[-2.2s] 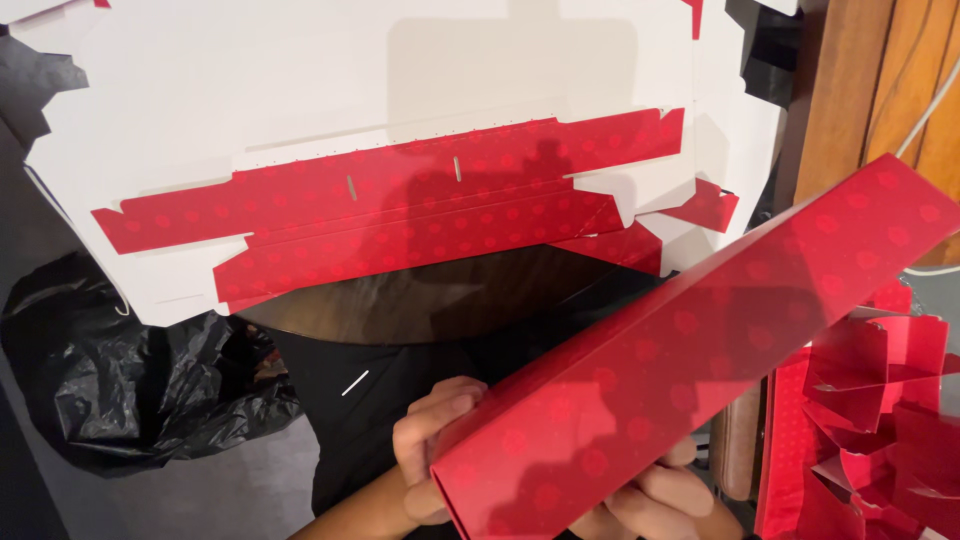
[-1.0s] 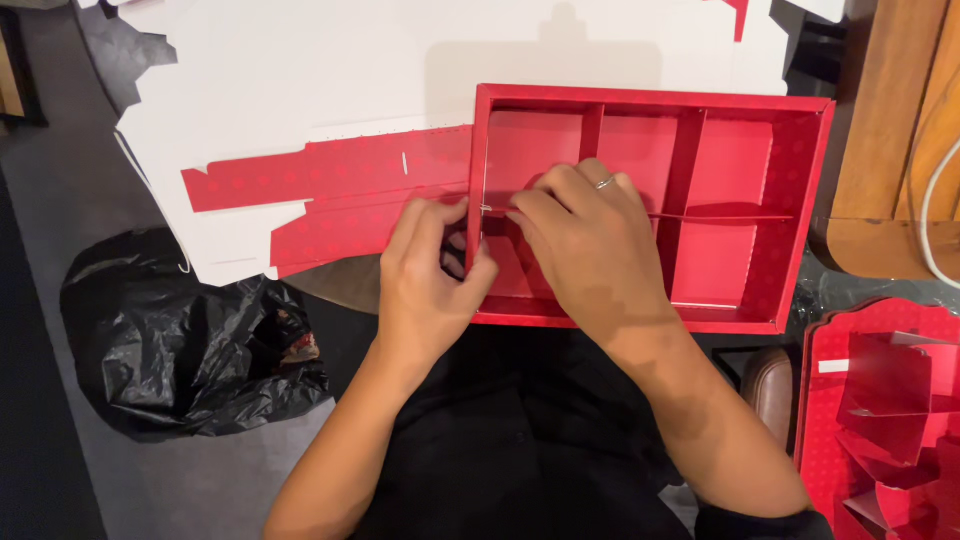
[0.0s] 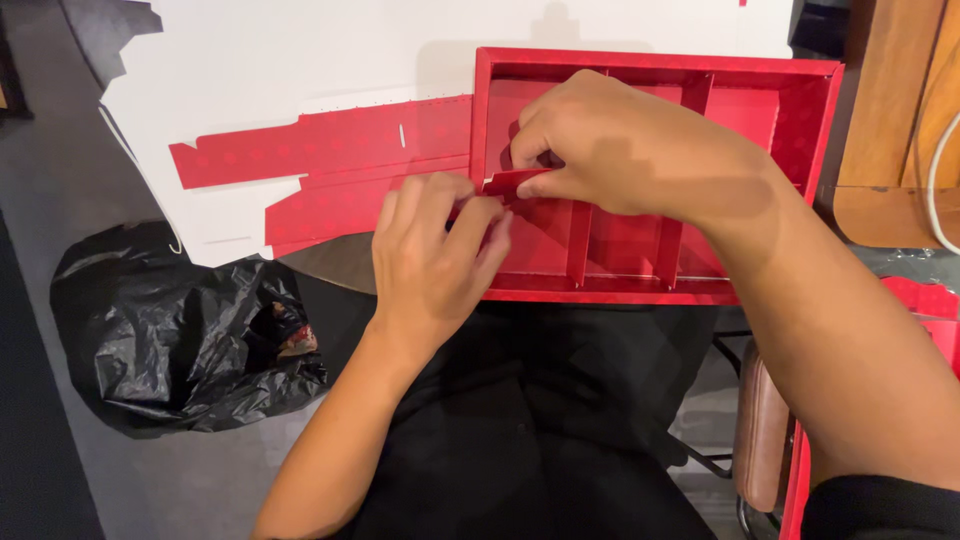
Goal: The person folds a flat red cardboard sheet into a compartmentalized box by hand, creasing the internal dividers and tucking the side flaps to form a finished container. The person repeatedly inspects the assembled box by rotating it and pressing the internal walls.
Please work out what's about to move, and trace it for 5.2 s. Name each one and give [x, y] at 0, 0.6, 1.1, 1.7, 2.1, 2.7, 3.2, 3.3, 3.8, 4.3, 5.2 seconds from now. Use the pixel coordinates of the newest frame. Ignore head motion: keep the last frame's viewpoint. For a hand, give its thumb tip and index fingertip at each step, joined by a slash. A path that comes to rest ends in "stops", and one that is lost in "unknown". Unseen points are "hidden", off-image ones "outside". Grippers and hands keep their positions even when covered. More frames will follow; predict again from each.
red cardboard box with dividers: [648, 180] [644, 180] [641, 180] [639, 181] [634, 182] [623, 190] [620, 185] [619, 181] [613, 183] [612, 185] [625, 187]
left hand: [499, 217]/[487, 209] [510, 184]/[508, 153] [545, 186]/[547, 186] [528, 186]/[537, 193] [527, 182]/[543, 176] [513, 188]/[532, 190] [528, 191]/[528, 180] [533, 195]/[528, 182] [528, 195]/[526, 182] [520, 188]/[523, 185] [518, 188]/[529, 192]
right hand: [523, 198]/[566, 171] [537, 199]/[532, 169] [624, 205]/[620, 181] [624, 201]/[620, 179] [685, 175]/[683, 146] [710, 202]/[718, 188] [702, 190]/[710, 184] [699, 194]/[708, 180] [658, 212]/[679, 163] [653, 221]/[668, 165] [598, 210]/[600, 175]

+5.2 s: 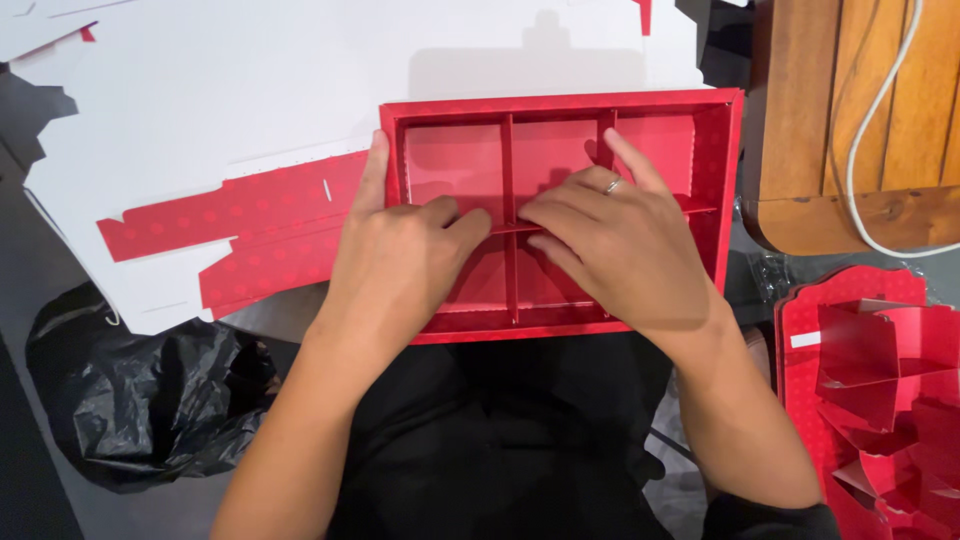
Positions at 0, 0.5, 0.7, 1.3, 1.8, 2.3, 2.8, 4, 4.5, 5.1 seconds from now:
red cardboard box with dividers: [558, 219] [559, 217] [552, 219] [548, 223] [560, 245] [575, 341] [585, 302] [523, 223] stops
left hand: [454, 228]/[467, 231] [456, 229]/[471, 226] [455, 230]/[470, 227] [441, 233]/[464, 229] [435, 271]/[454, 251] [410, 315]/[412, 319] [477, 329]/[481, 312] [524, 243]/[524, 247] [529, 243]/[534, 237] [532, 236]/[537, 235]
right hand: [534, 244]/[530, 210] [528, 246]/[525, 208] [530, 244]/[528, 214] [686, 225]/[691, 204] [731, 278]/[735, 261] [757, 385]/[777, 381] [738, 399]/[762, 392] [574, 273]/[588, 283] [552, 291]/[565, 269] [596, 237]/[594, 222]

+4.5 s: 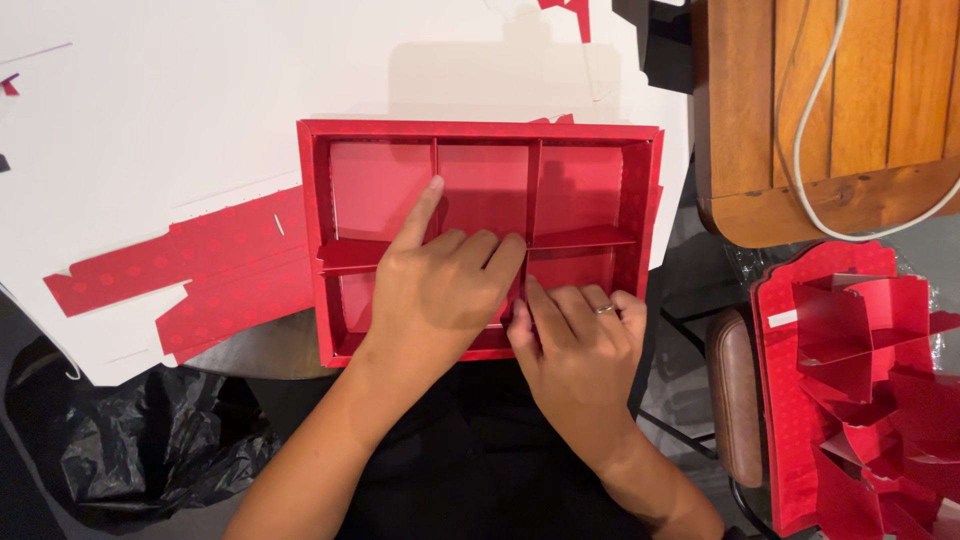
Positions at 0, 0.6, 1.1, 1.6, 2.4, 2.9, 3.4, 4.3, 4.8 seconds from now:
red cardboard box with dividers: [480, 240] [481, 242] [484, 241] [498, 182] [501, 184] [490, 196] [486, 183] [481, 189] [502, 186]
left hand: [491, 259]/[496, 254] [492, 253]/[498, 252] [529, 292]/[512, 312] [497, 259]/[499, 252] [508, 261]/[504, 257] [429, 142]/[423, 91] [390, 87]/[403, 23] [395, 92]/[397, 64] [387, 83]/[386, 54]
right hand: [520, 304]/[530, 281] [558, 248]/[554, 234] [559, 251]/[557, 236] [537, 262]/[557, 258] [542, 256]/[557, 261] [548, 203]/[562, 175] [489, 132]/[508, 128] [466, 147]/[487, 107] [566, 282]/[594, 281]

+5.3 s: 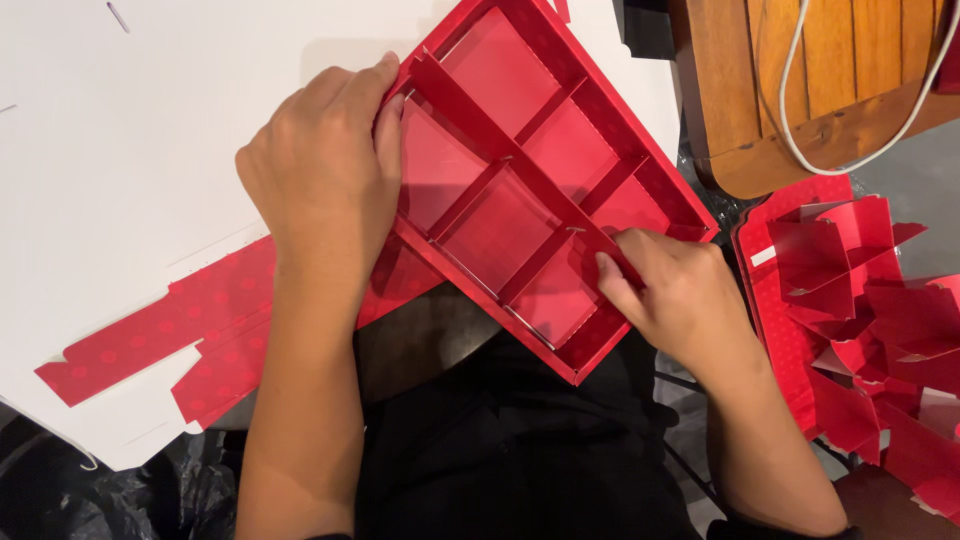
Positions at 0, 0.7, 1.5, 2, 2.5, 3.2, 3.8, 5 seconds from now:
left hand: [392, 93]/[388, 66] [474, 139]/[500, 135] [478, 142]/[511, 142] [481, 141]/[511, 142] [464, 135]/[498, 138] [479, 144]/[492, 149] [501, 134]/[505, 140] [501, 142]/[519, 141]
right hand: [601, 259]/[630, 260] [604, 258]/[617, 253] [612, 257]/[627, 257] [611, 259]/[626, 259] [606, 262]/[626, 255] [596, 249]/[612, 235] [589, 245]/[615, 250] [586, 245]/[607, 249]

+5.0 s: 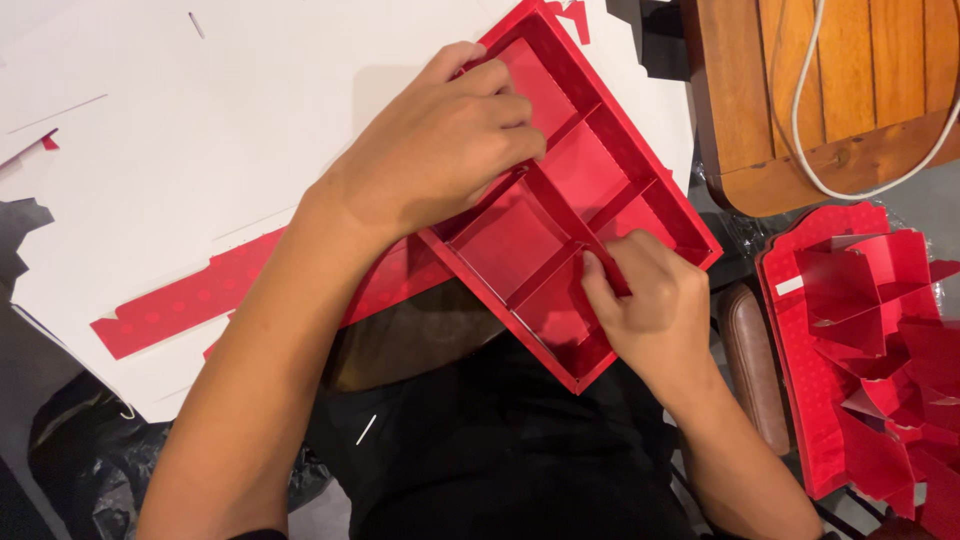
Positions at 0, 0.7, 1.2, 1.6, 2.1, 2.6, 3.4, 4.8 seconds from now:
left hand: [510, 151]/[528, 151] [509, 158]/[532, 156] [509, 172]/[527, 156] [507, 180]/[520, 161] [507, 174]/[521, 164] [512, 177]/[523, 164] [510, 168]/[558, 135] [545, 280]/[545, 256]

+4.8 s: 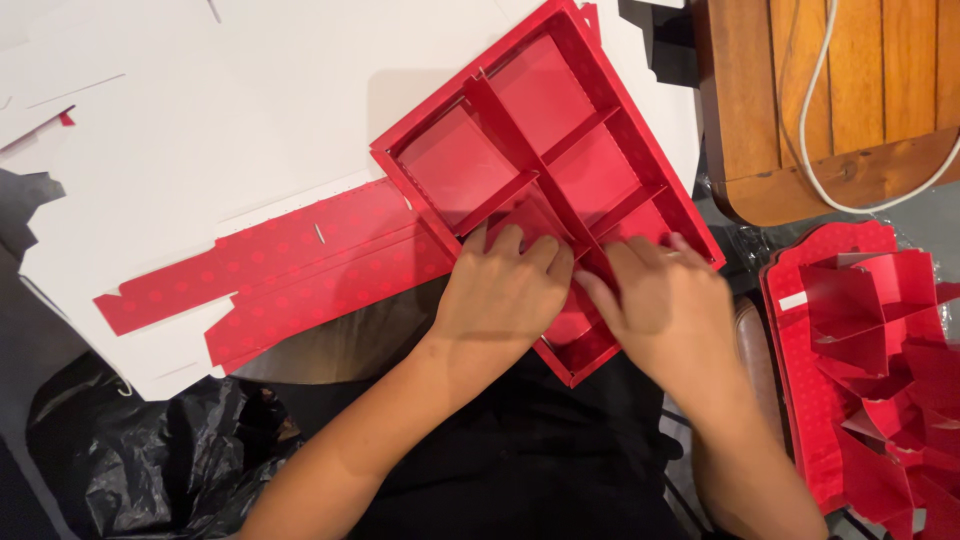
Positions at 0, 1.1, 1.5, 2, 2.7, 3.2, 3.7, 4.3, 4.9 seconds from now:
red cardboard box with dividers: [549, 189] [552, 197] [559, 199] [559, 199] [542, 194] [533, 193] [592, 305] [532, 299] [527, 298]
left hand: [544, 278]/[546, 255] [505, 211]/[507, 204] [502, 165]/[499, 151] [457, 108]/[451, 86] [435, 138]/[442, 98] [449, 111]/[449, 64] [526, 366]/[529, 345] [500, 293]/[506, 274] [492, 287]/[507, 257]
right hand: [586, 269]/[615, 261] [540, 155]/[571, 162] [538, 155]/[561, 154] [518, 147]/[552, 137] [537, 181]/[578, 171] [577, 198]/[565, 179] [611, 333]/[599, 317] [555, 276]/[552, 270] [553, 276]/[549, 232]

